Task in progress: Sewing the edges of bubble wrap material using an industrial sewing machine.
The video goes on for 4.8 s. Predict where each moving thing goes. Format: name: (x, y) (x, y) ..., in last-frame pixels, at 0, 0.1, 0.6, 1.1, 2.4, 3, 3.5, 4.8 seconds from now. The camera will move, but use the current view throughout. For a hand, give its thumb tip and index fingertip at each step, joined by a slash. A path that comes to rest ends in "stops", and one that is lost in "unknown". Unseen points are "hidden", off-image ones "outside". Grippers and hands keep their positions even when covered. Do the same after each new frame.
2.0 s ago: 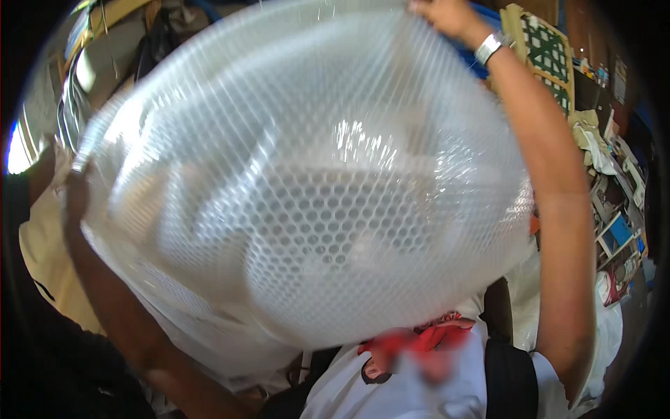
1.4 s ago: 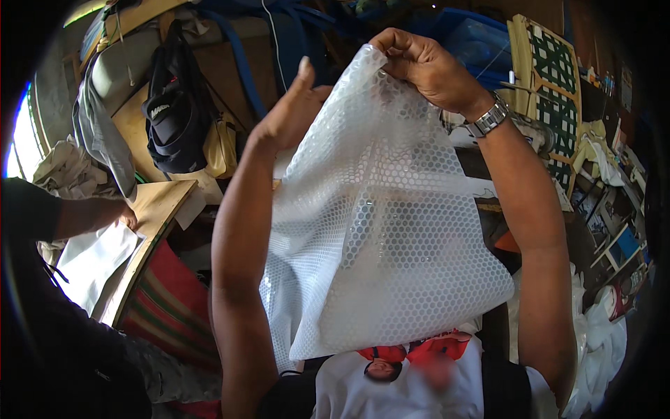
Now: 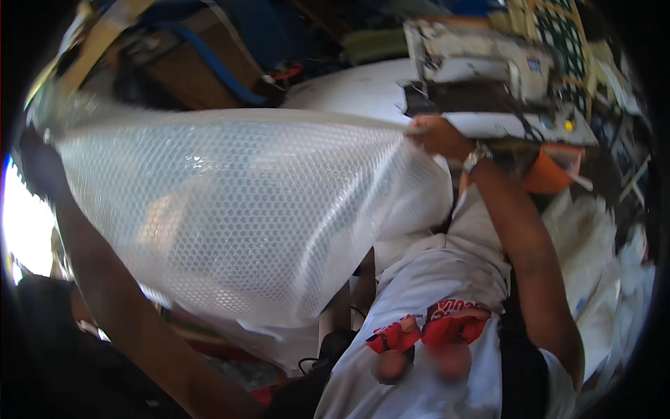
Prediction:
wide bubble wrap sheet: (241, 215) (275, 201) (375, 149) (367, 139) (364, 121) (357, 166) (361, 138) (369, 124)
left hand: (40, 142)/(36, 138) (67, 125)/(61, 117) (355, 57)/(349, 55) (342, 73)/(339, 75) (210, 208)/(206, 212) (225, 135)/(221, 132) (330, 86)/(333, 80) (331, 110)/(326, 103)
right hand: (400, 140)/(403, 136) (418, 133)/(428, 135) (501, 212)/(504, 201) (419, 104)/(424, 93) (532, 7)/(535, 11) (434, 98)/(443, 105) (428, 92)/(434, 98) (417, 118)/(418, 98)

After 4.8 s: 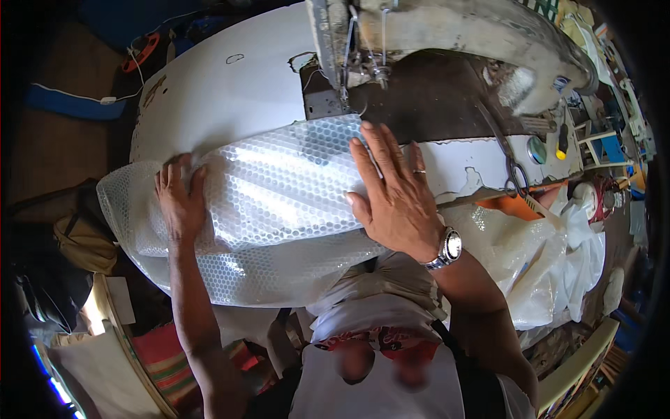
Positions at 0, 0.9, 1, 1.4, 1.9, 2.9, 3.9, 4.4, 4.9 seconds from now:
wide bubble wrap sheet: (267, 215) (234, 187) (231, 191) (227, 217) (273, 250) (381, 260) (351, 297) (359, 289) (345, 280)
long bubble wrap strip: hidden hidden hidden hidden hidden (508, 352) (508, 352) (484, 355) (508, 377)
left hand: (201, 170)/(191, 157) (347, 175)/(344, 129) (348, 173)/(347, 128) (348, 183)/(345, 135) (349, 186)/(350, 151) (472, 272)/(476, 255) (442, 297)/(443, 285) (443, 309)/(445, 298) (465, 321)/(476, 308)
right hand: (352, 197)/(358, 148) (358, 165)/(356, 130) (361, 161)/(358, 129) (359, 216)/(361, 172) (399, 284)/(403, 266) (431, 302)/(431, 291) (440, 345)/(440, 342) (428, 326)/(430, 324) (495, 349)/(495, 347)

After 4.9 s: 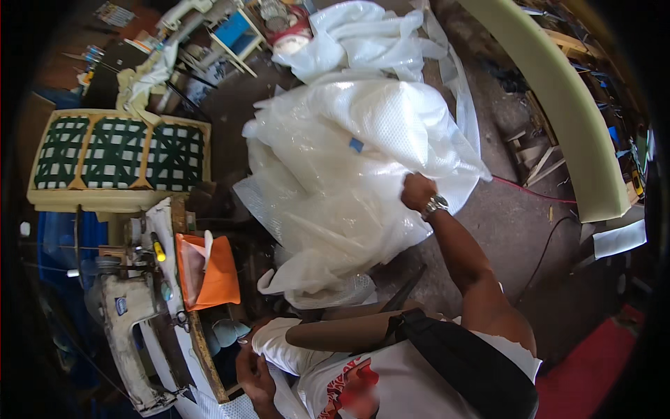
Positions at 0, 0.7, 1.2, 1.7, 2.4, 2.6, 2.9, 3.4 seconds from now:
long bubble wrap strip: (440, 173) (294, 262) (139, 244) (244, 399) (159, 391) hidden (160, 373) (276, 379)
left hand: (263, 360)/(250, 349) (326, 356)/(309, 334) (198, 417)/(196, 395) unknown

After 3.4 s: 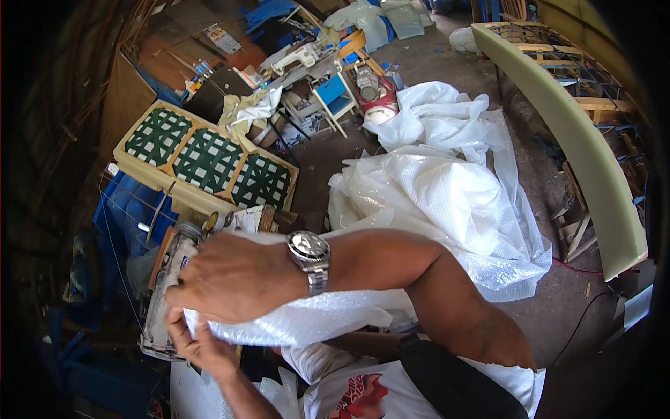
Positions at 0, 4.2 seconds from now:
long bubble wrap strip: (304, 319) (358, 187)
left hand: (202, 322)/(189, 305) (268, 243)/(234, 179)
right hand: (199, 323)/(196, 297) (305, 195)/(309, 196)

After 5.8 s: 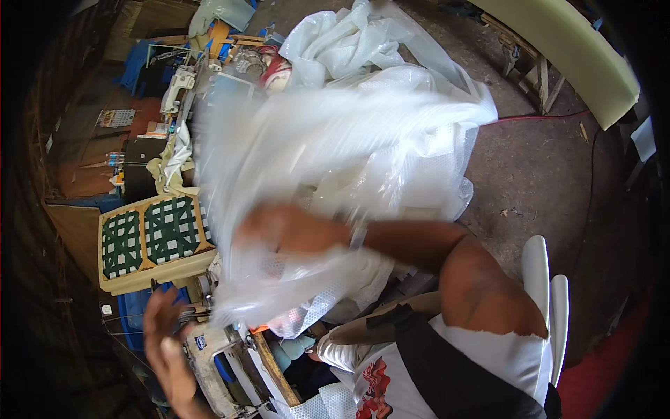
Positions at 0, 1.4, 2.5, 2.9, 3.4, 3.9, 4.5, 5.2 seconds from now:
long bubble wrap strip: (293, 157) (213, 93) (306, 317) (258, 355) (274, 406) outside (277, 416) outside
left hand: (183, 336)/(164, 303) (269, 349)/(262, 328) (304, 349)/(288, 336) (309, 379)/(294, 372) outside/(270, 418) outside outside outside
right hand: (279, 244)/(261, 232) (196, 176)/(180, 167) (256, 230)/(256, 252) (301, 410)/(296, 403) outside/(325, 417) (249, 408)/(258, 407) (221, 407)/(218, 401) outside

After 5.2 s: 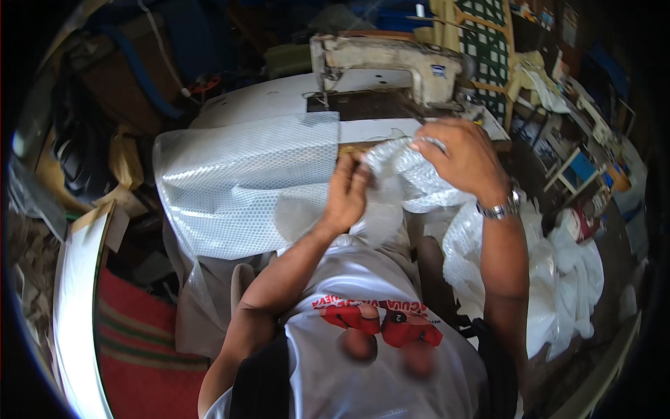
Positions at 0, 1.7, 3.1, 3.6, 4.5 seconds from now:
long bubble wrap strip: (408, 183) (245, 164) (295, 117) (296, 122) (305, 134)
left hand: (365, 166)/(368, 163) (194, 30)/(181, 19) (314, 85)/(316, 87) (309, 89)/(305, 92) (322, 103)/(319, 104)
right hand: (420, 146)/(426, 138) (252, 229)/(265, 229) (319, 89)/(322, 97) (310, 113)/(314, 120) (325, 132)/(332, 142)

